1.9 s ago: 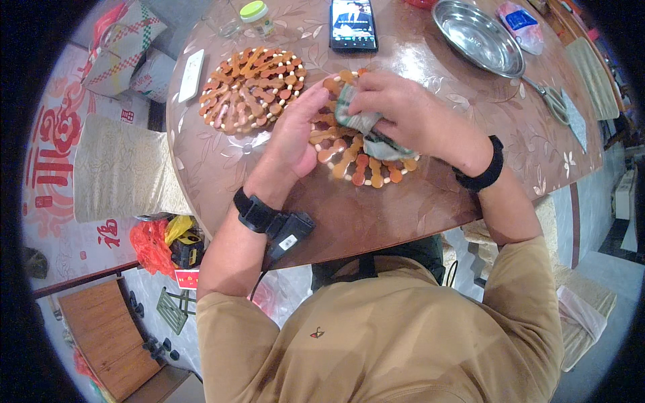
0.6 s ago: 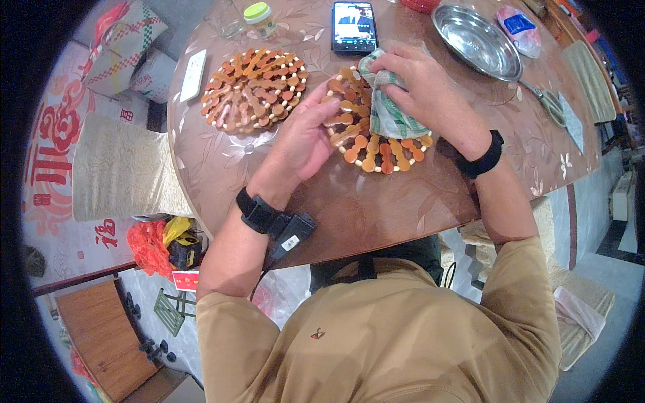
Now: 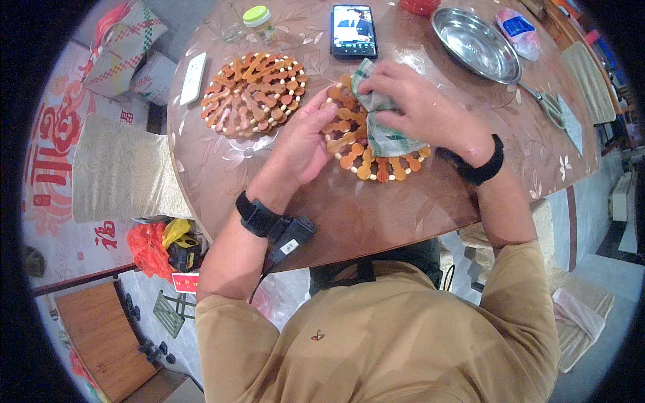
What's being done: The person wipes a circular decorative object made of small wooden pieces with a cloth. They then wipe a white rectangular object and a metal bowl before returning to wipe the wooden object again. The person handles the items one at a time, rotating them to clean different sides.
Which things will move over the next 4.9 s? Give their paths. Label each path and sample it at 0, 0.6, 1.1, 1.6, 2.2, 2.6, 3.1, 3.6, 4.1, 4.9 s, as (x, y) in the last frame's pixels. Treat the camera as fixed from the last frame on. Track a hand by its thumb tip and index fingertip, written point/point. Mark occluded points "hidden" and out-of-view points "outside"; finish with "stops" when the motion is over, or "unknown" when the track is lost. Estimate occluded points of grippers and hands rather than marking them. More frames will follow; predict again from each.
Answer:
round wooden beaded trivet: (376, 126) (369, 129) (371, 120) (371, 121) (374, 124) (372, 128) (368, 117) (367, 118) (372, 118) (319, 45)
green and white checked cloth: (383, 116) (359, 116) (400, 121) (401, 131) (409, 129) (373, 120) (399, 109) (378, 130) (382, 98) (403, 117)
left hand: (333, 102)/(347, 87) (329, 102)/(343, 83) (325, 100)/(339, 84) (328, 102)/(340, 86) (338, 113)/(343, 88) (336, 121)/(344, 86) (329, 119)/(333, 81) (332, 120)/(335, 80) (337, 119)/(339, 80) (249, 54)/(252, 14)
right hand: (386, 106)/(368, 93) (372, 115)/(347, 101) (413, 105)/(393, 96) (406, 101)/(384, 89) (417, 94)/(396, 77) (375, 125)/(351, 103) (404, 99)/(384, 77) (385, 120)/(362, 109) (384, 96)/(371, 75) (399, 99)/(387, 93)

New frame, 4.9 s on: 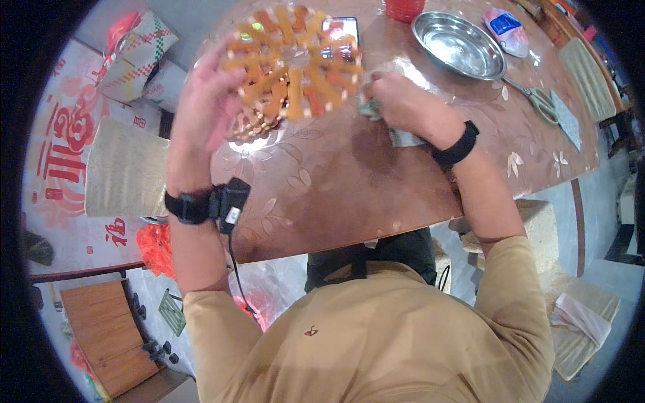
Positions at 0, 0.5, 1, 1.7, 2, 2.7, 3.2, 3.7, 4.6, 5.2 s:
round wooden beaded trivet: (294, 58) (448, 38) (455, 48) stops
round wooden beaded trivet: (258, 113) (258, 113) (258, 113) (258, 113) (248, 102) (256, 118) (352, 132) (345, 124) (328, 113) (352, 137)
green and white checked cloth: (386, 119) (332, 129) (337, 116) (356, 112) (364, 110) (387, 106) (342, 110) (368, 103) (380, 129) (364, 106)
left hand: (240, 69)/(242, 35) (428, 18)/(433, 10) (340, 27)/(341, 16) (247, 115)/(225, 96) (248, 118)/(221, 91) (222, 118)/(228, 109) (328, 125)/(341, 106) (329, 131)/(336, 102) (312, 114)/(319, 90) (336, 144)/(341, 98)
right hand: (381, 103)/(370, 98) (341, 124)/(330, 115) (354, 124)/(339, 114) (369, 110)/(350, 106) (378, 102)/(359, 99) (385, 89)/(370, 77) (352, 109)/(337, 102) (374, 101)/(356, 87) (388, 130)/(371, 124) (370, 94)/(352, 90)

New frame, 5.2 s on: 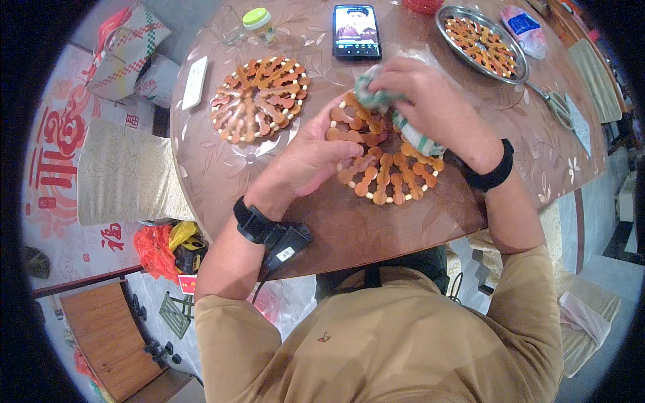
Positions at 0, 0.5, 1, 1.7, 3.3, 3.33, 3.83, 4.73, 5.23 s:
round wooden beaded trivet: (386, 146) (373, 129) (358, 114) (365, 114) (354, 106) (354, 108) (372, 110) (371, 84) (384, 135)
green and white checked cloth: (391, 107) (413, 106) (366, 126) (413, 110) (431, 100) (431, 100) (450, 101) (465, 91) (390, 106)
left hand: (359, 149)/(361, 96) (346, 137)/(341, 84) (326, 115)/(318, 82) (332, 109)/(331, 83) (316, 112)/(303, 70) (318, 113)/(305, 72) (332, 118)/(313, 72) (331, 114)/(344, 89) (358, 139)/(363, 105)
right hand: (397, 93)/(377, 88) (410, 86)/(396, 68) (380, 129)/(363, 123) (414, 101)/(397, 85) (412, 74)/(414, 62) (410, 74)/(411, 63) (421, 75)/(413, 57) (443, 42)/(434, 39) (396, 97)/(379, 84)

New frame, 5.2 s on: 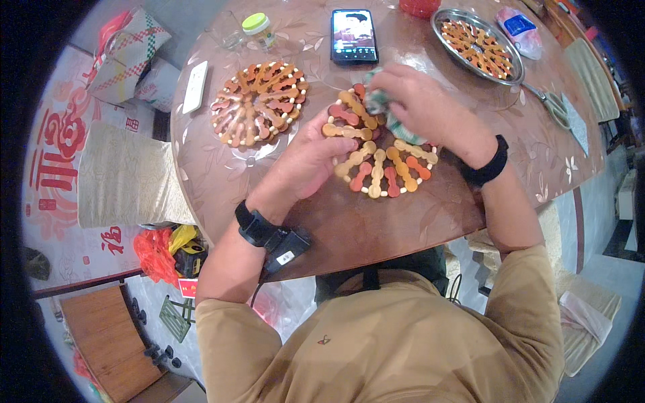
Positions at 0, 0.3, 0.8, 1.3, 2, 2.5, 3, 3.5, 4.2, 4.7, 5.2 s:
round wooden beaded trivet: (381, 138) (372, 131) (364, 123) (366, 124) (375, 138) (359, 121) (359, 119) (360, 120) (361, 124) (372, 141) (372, 142)
green and white checked cloth: (387, 109) (366, 109) (361, 145) (400, 106) (366, 96) (404, 111) (412, 101) (414, 91) (390, 107) (379, 92) (380, 99)
left hand: (355, 142)/(360, 108) (345, 134)/(348, 104) (325, 113)/(334, 98) (329, 116)/(335, 99) (346, 137)/(347, 101) (332, 120)/(330, 95) (332, 120)/(330, 96) (334, 121)/(329, 94) (333, 124)/(328, 99) (345, 138)/(347, 105) (345, 139)/(347, 106)
right hand: (393, 100)/(376, 88) (388, 111)/(367, 91) (376, 158)/(353, 148) (404, 104)/(393, 90) (388, 94)/(372, 77) (408, 106)/(392, 93) (419, 92)/(406, 77) (419, 79)/(407, 63) (404, 97)/(389, 83) (401, 90)/(386, 78) (399, 95)/(386, 80)

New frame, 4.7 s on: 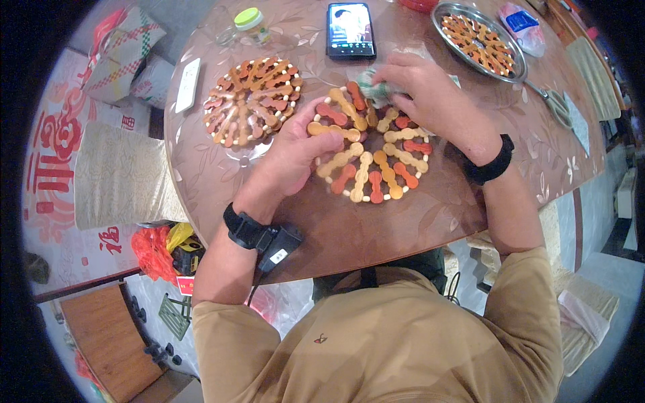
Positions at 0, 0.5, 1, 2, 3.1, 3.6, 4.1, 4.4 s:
round wooden beaded trivet: (370, 140) (370, 141) (347, 124) (362, 146) (368, 133) (363, 131) (380, 145) (362, 118)
green and white checked cloth: (377, 89) (379, 96) (401, 63) (417, 53) (405, 91) (416, 78) (376, 108) (422, 77)
left hand: (342, 136)/(343, 101) (341, 138)/(344, 103) (300, 117)/(314, 85) (325, 130)/(335, 101) (338, 135)/(340, 96) (335, 134)/(333, 94) (354, 145)/(353, 98) (332, 129)/(324, 83)
right hand: (400, 87)/(385, 73) (398, 92)/(385, 76) (403, 92)/(395, 78) (438, 69)/(413, 50) (419, 95)/(400, 80) (433, 80)/(416, 64) (394, 106)/(374, 92) (424, 75)/(414, 61)

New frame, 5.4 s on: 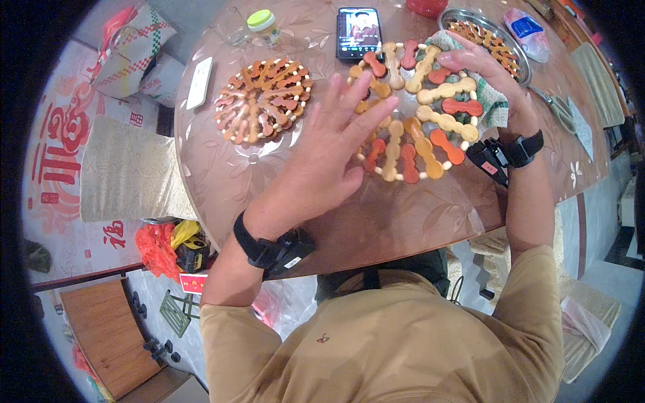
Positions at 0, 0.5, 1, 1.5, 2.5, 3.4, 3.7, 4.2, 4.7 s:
round wooden beaded trivet: (411, 109) (363, 91) (390, 140) (386, 137) (380, 134) (375, 124) stops
green and white checked cloth: (478, 89) (448, 81) (395, 108) (407, 105) (418, 111) (430, 97) (421, 100) (434, 89) (432, 82)
left hand: (351, 160)/(394, 102) (347, 120)/(352, 95) (363, 154)/(375, 117) (357, 151)/(366, 107) (351, 152)/(358, 92) (333, 111)/(348, 91) (349, 135)/(347, 90) (353, 136)/(352, 92) (350, 135)/(344, 89)
right hand: (445, 55)/(427, 48) (459, 33)/(436, 28) (386, 106)/(375, 91) (394, 101)/(382, 87) (416, 99)/(401, 84) (435, 102)/(421, 88) (425, 98)/(412, 84) (430, 87)/(422, 69) (430, 80)/(422, 61)

